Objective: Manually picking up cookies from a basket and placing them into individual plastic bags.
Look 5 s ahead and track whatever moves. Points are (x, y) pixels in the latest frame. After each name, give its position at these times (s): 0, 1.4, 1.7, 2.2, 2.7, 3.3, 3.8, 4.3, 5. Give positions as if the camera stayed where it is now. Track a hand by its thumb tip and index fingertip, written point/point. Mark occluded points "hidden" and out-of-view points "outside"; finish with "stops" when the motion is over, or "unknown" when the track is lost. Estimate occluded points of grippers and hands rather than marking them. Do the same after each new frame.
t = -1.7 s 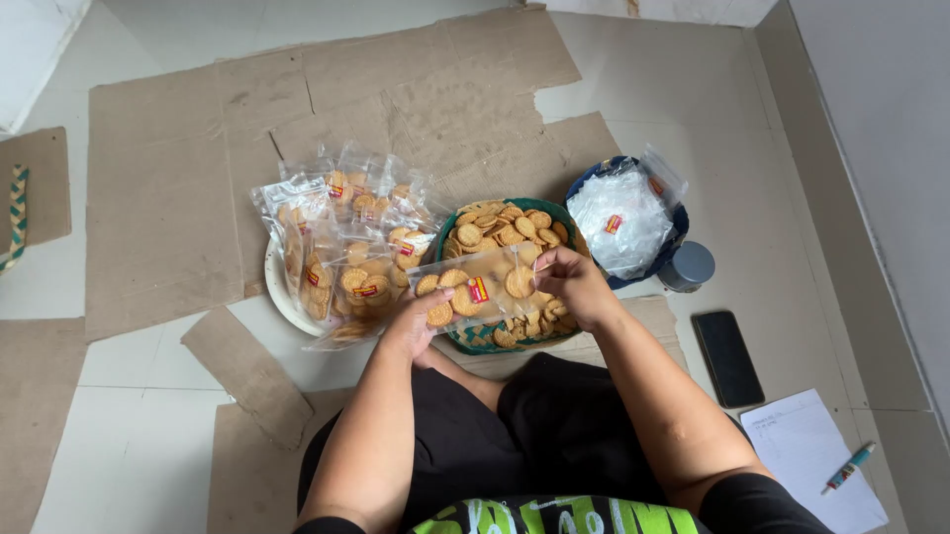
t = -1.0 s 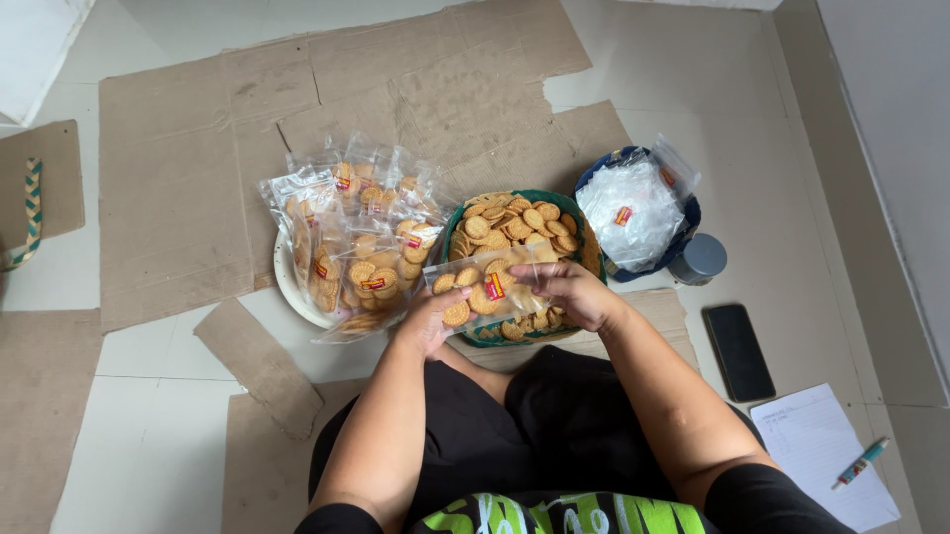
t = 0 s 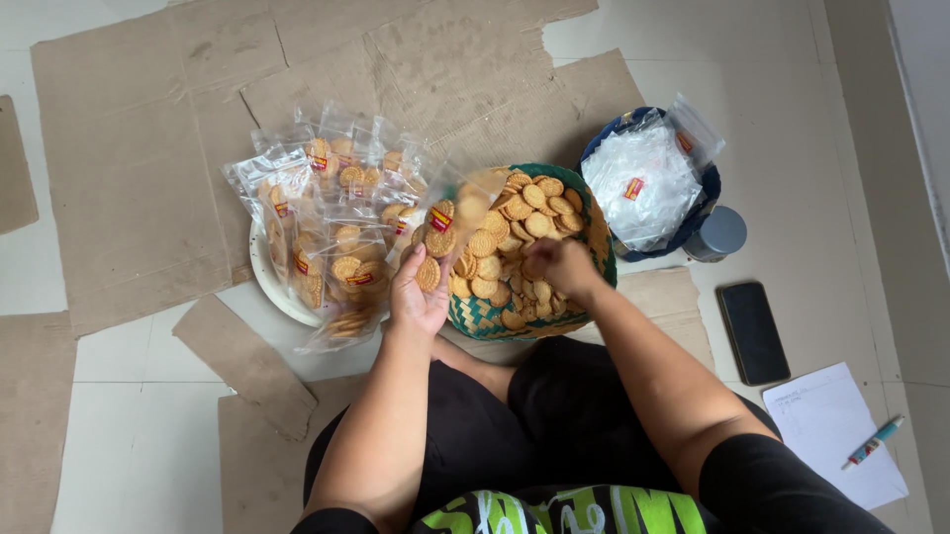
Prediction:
clear plastic bag with red label: (447, 227) (483, 240) (488, 249) (491, 255) (499, 267) (502, 257) (500, 259) (509, 274) (441, 243)
round golden cookie: (441, 217) (484, 235) (489, 244) (492, 249) hidden hidden hidden hidden hidden
round golden cookie: hidden (565, 207) (543, 234) (526, 255) (524, 278) (522, 266) (512, 270) (517, 285) hidden
left hand: (435, 246)/(429, 248) (457, 247)/(454, 249) (462, 256)/(456, 256) (471, 259)/(464, 255) (483, 274)/(475, 258) (488, 274)/(476, 256) (484, 270)/(473, 252) (426, 240)/(475, 256) (445, 257)/(445, 244)
right hand: (536, 231)/(534, 225) (574, 206)/(588, 197) (550, 222)/(553, 214) (532, 256)/(532, 241) (531, 275)/(533, 281) (532, 259)/(536, 250) (536, 259)/(536, 257) (553, 275)/(542, 269) (548, 253)/(547, 246)

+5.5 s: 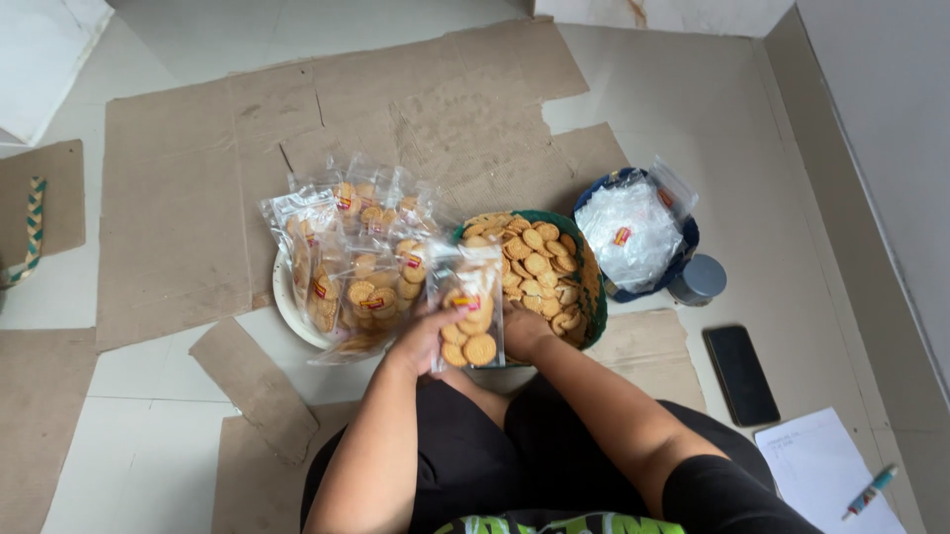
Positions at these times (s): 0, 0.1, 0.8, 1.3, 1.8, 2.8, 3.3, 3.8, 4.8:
clear plastic bag with red label: (466, 306) (474, 317) (471, 319) (484, 320) (496, 337) (499, 348) (501, 342) (499, 342) (512, 342)
round golden cookie: hidden hidden hidden (558, 254) (535, 271) (507, 320) stops
left hand: (466, 310)/(466, 296) (474, 324)/(474, 306) (477, 322)/(474, 301) (489, 330)/(490, 301) (502, 348)/(506, 316) (506, 355)/(506, 336) (506, 350)/(508, 330) (505, 340)/(508, 325) (511, 330)/(507, 314)
right hand: (501, 334)/(505, 328) (498, 332)/(504, 327) (511, 325)/(518, 331) (562, 261)/(570, 247) (540, 271)/(544, 258) (520, 325)/(522, 316) (518, 323)/(519, 305) (524, 334)/(526, 317) (499, 306)/(505, 300)

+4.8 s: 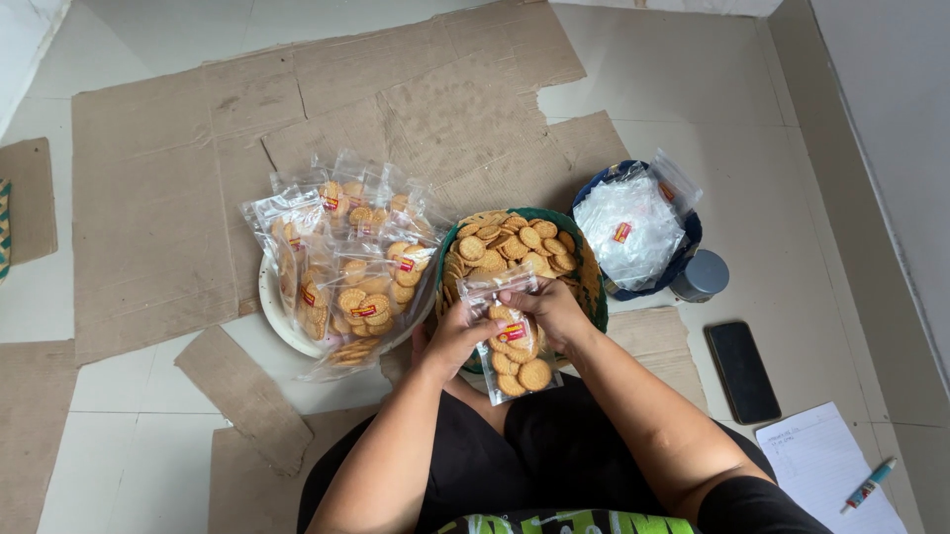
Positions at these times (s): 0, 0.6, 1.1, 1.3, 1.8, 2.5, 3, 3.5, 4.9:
left hand: (510, 323)/(506, 307) (494, 297)/(499, 305) (478, 283)/(481, 289) (480, 284)/(481, 291) (499, 295)/(496, 295) (481, 280)/(483, 284) (485, 286)/(485, 287) (476, 284)/(474, 286) (492, 293)/(488, 295)
right hand: (498, 298)/(504, 292) (491, 303)/(496, 296) (503, 285)/(513, 290) (514, 277)/(523, 287) (493, 294)/(500, 294) (497, 280)/(501, 292) (496, 284)/(500, 289) (502, 281)/(505, 285) (493, 294)/(494, 289)

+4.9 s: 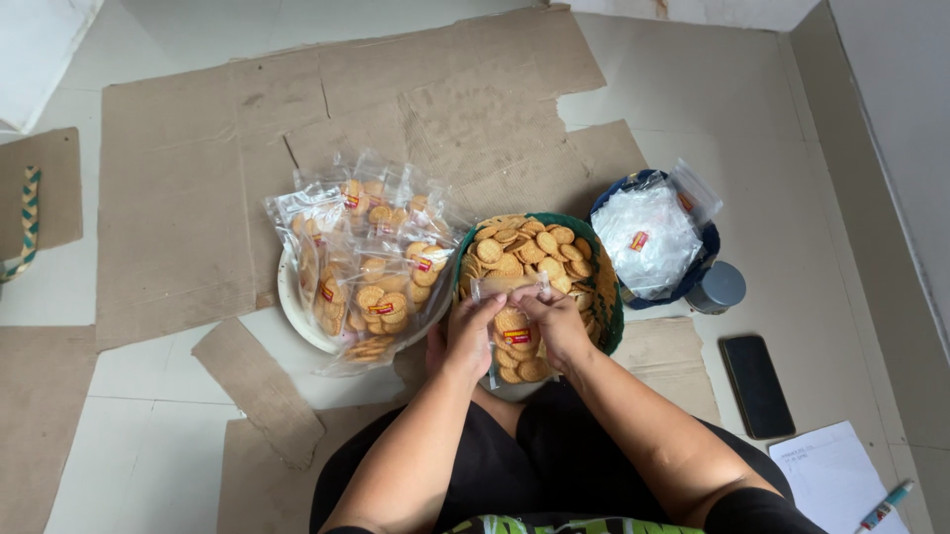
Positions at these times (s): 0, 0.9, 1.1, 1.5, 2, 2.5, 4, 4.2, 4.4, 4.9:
clear plastic bag with red label: (517, 334) (513, 277) (404, 273) (355, 325) (375, 312) stops
clear plastic bag with red label: (641, 240) (641, 240) (641, 240) (641, 240) (641, 240) (641, 240) (684, 207) (608, 232) (524, 292) (519, 331)
left hand: (507, 294)/(502, 296) (497, 296)/(500, 292) (527, 298)/(525, 290) (511, 317)/(511, 302) (513, 319)/(511, 311) (510, 321)/(505, 318) (448, 275)/(521, 254) (447, 277)/(518, 255) (467, 278)/(520, 260) (488, 289)/(537, 274)
right hand: (508, 295)/(508, 291) (549, 249)/(564, 265) (463, 241)/(467, 237) (399, 297)/(399, 279) (635, 269)/(639, 258) (659, 289)/(675, 250) (694, 245)/(690, 225) (623, 274)/(620, 259) (542, 345)/(530, 335) (530, 333)/(544, 284)

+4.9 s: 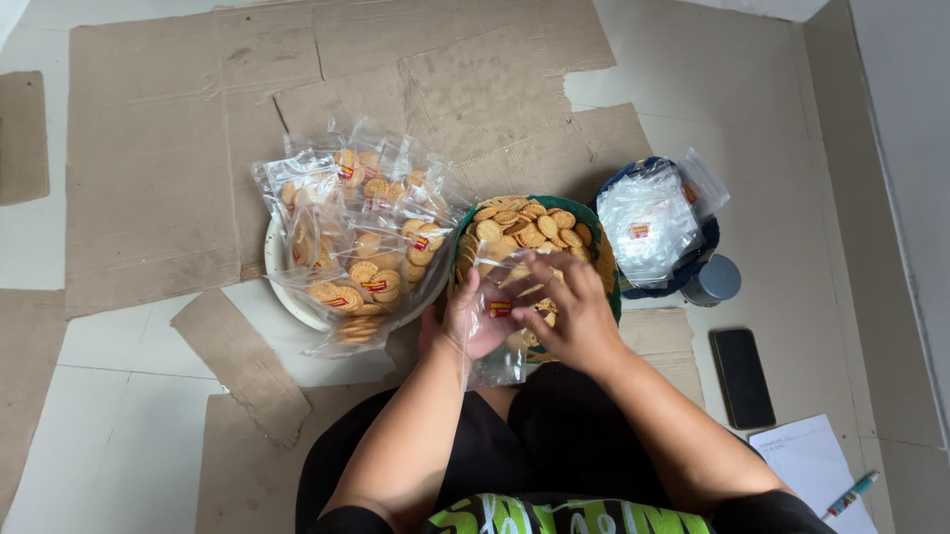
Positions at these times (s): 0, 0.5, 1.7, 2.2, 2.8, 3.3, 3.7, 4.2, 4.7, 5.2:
clear plastic bag with red label: (497, 311) (519, 345) (503, 312) (439, 287) (458, 295) (484, 322) (500, 332) (494, 314) (436, 279) (437, 280)
round golden cookie: hidden hidden hidden hidden hidden (559, 245) (551, 252) (484, 310) (449, 314) (453, 316)
left hand: (467, 267)/(517, 254) (514, 308)/(548, 285) (506, 272)/(519, 259) (384, 235)/(441, 223) (419, 241)/(473, 240) (466, 259)/(508, 274) (487, 270)/(529, 294) (455, 243)/(510, 262) (372, 235)/(434, 223) (369, 235)/(435, 225)
right hand: (508, 314)/(524, 265) (527, 314)/(535, 291) (558, 280)/(558, 269) (525, 315)/(523, 308) (497, 294)/(492, 286) (568, 252)/(572, 240) (554, 262)/(572, 241) (553, 261)/(556, 262) (518, 316)/(515, 313) (494, 312)/(491, 302)

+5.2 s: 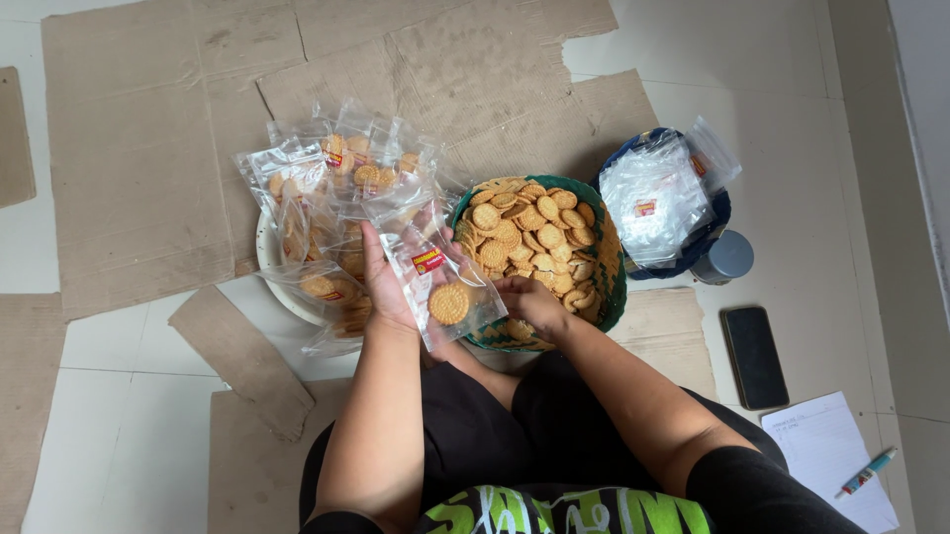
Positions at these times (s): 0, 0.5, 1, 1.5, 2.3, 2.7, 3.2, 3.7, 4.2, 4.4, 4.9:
clear plastic bag with red label: (430, 268) (440, 267) (479, 299) (493, 317) (517, 235) (515, 248) (512, 246) (507, 248) (521, 302) (513, 308) (529, 284)
round golden cookie: (448, 304) (453, 305) (466, 335) (470, 347) (480, 248) (473, 242) (466, 235) (462, 232) (483, 313) (481, 336) (487, 316)
round golden cookie: hidden hidden (557, 222) (532, 241) (517, 250) (509, 258) (497, 255) (482, 257) (513, 321) (512, 333) (517, 320)
left hand: (358, 224)/(426, 211) (368, 225)/(439, 211) (442, 232)/(503, 243) (480, 252)/(521, 276) (491, 269)/(489, 254) (469, 244)/(476, 249) (457, 241)/(455, 245) (458, 241)/(458, 247) (497, 300)/(498, 299) (519, 328)/(516, 315) (506, 314)/(512, 302)
right hand: (494, 297)/(491, 287) (496, 293)/(492, 285) (556, 227)/(560, 216) (535, 249)/(545, 222) (560, 235)/(569, 242) (547, 277)/(532, 243) (541, 276)/(524, 235) (527, 283)/(517, 257) (558, 308)/(540, 302) (533, 302)/(528, 303) (548, 261)/(552, 261)

